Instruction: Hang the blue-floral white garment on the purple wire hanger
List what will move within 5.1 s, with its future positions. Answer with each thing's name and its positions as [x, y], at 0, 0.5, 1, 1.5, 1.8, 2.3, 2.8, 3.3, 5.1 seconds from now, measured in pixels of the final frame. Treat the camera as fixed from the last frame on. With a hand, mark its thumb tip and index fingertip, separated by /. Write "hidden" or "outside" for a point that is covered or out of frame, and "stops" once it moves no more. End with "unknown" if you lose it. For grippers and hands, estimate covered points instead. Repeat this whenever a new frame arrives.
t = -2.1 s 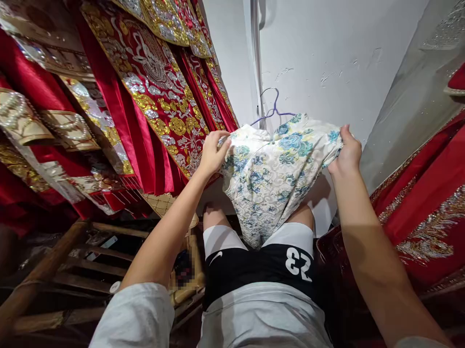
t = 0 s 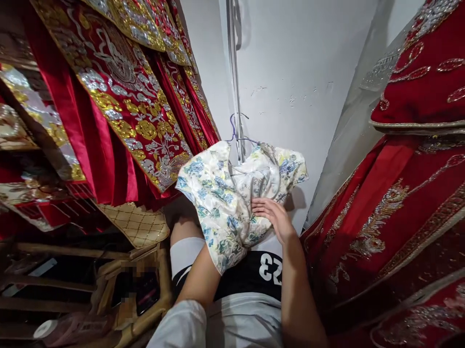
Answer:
blue-floral white garment: [236, 193] [231, 189] [238, 191] [240, 189] [237, 193] [237, 186] [249, 188] [239, 196] hidden
right hand: [266, 198]/[254, 201] [234, 230]/[240, 239] [244, 221]/[248, 229] [247, 221]/[249, 223] [246, 219]/[254, 224] [243, 230]/[246, 236] [241, 165]/[239, 175] [243, 156]/[240, 161] unknown

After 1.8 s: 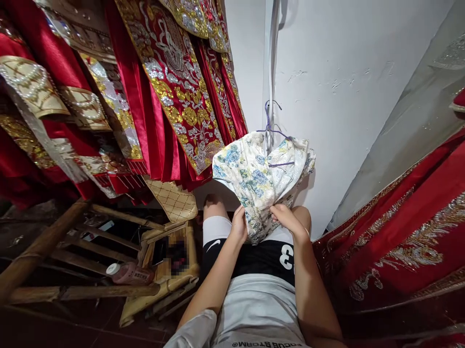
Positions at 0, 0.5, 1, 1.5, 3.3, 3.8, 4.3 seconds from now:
blue-floral white garment: [262, 182] [262, 175] [274, 178] [266, 184] hidden [276, 210] [257, 197]
left hand: [248, 204]/[248, 206] [265, 218]/[266, 219] [276, 226]/[280, 227] [263, 149]/[266, 143] [250, 168]/[251, 160] [274, 197]/[277, 201] [228, 187]/[222, 184]
right hand: [268, 208]/[277, 214] [265, 218]/[268, 223] [270, 153]/[268, 163] [275, 145]/[271, 149] unknown

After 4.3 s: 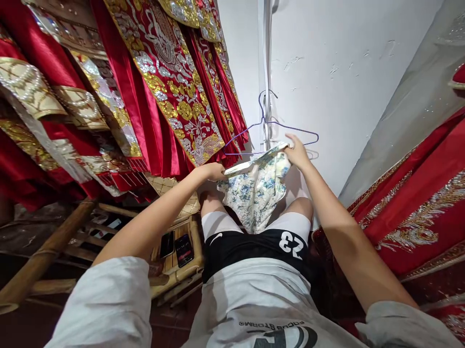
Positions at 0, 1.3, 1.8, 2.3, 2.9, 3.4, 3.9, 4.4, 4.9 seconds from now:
blue-floral white garment: [256, 190] [268, 180] [270, 173] [268, 172] [265, 165] [223, 213] [252, 170] [262, 179] [261, 174]
purple wire hanger: [266, 133] [266, 133] [263, 119] [262, 120] [257, 107] [208, 151] [277, 112] [271, 130] [271, 130]
left hand: [228, 181]/[221, 179] [233, 136]/[237, 134] [235, 124]/[234, 130] [233, 133]/[222, 142] [235, 117]/[231, 129] [226, 114]/[246, 141] [243, 158]/[252, 166] [253, 195]/[248, 187] [264, 203]/[258, 196]
right hand: [286, 150]/[284, 141] [308, 145]/[311, 143] unknown

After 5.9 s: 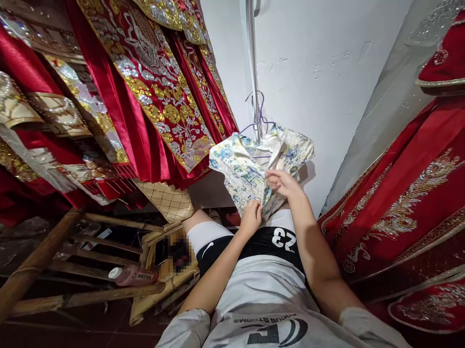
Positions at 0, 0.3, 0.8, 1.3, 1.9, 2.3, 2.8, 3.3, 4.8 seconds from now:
blue-floral white garment: [259, 169] [256, 172] [259, 175] [252, 167] [259, 195] [252, 198] [251, 187] [257, 179] [259, 175]
left hand: [260, 206]/[262, 208] [259, 200]/[260, 204] [256, 136]/[253, 138] [198, 129]/[197, 135] [231, 170]/[233, 173] [248, 167]/[247, 155] [231, 200]/[219, 199] [226, 152]/[221, 162] [229, 134]/[222, 131]
right hand: [263, 169]/[268, 174] [261, 128]/[263, 133] [255, 133]/[257, 144] [263, 169]/[266, 177] [257, 179]/[259, 188] [256, 167]/[252, 175] [266, 148]/[264, 135] [287, 150]/[292, 154] unknown

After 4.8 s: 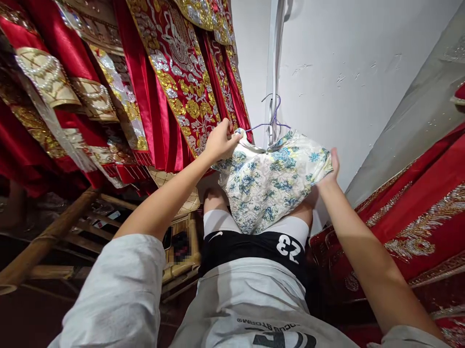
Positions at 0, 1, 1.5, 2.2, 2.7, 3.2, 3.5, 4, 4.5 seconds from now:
blue-floral white garment: [269, 179] [262, 178] [257, 177] [255, 181] [263, 176] [263, 177] [265, 177] [265, 176] [266, 183]
purple wire hanger: [270, 130] hidden hidden [262, 134] stops

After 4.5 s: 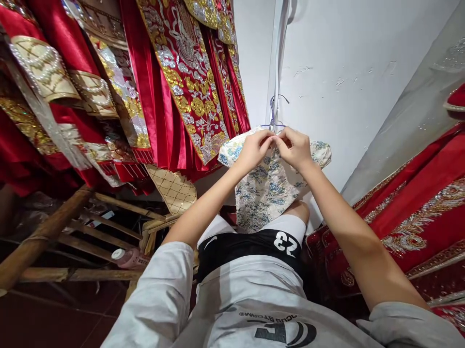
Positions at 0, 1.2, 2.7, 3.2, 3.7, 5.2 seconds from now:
blue-floral white garment: [269, 181] [281, 169] [298, 209] [292, 226] [285, 207] [264, 190]
left hand: [274, 139]/[276, 138] [233, 174]/[232, 177] [303, 206]/[306, 211] [288, 196]/[294, 211] [256, 179]/[251, 186] [234, 174]/[233, 175]
right hand: [274, 137]/[279, 145] [274, 171]/[279, 180] unknown

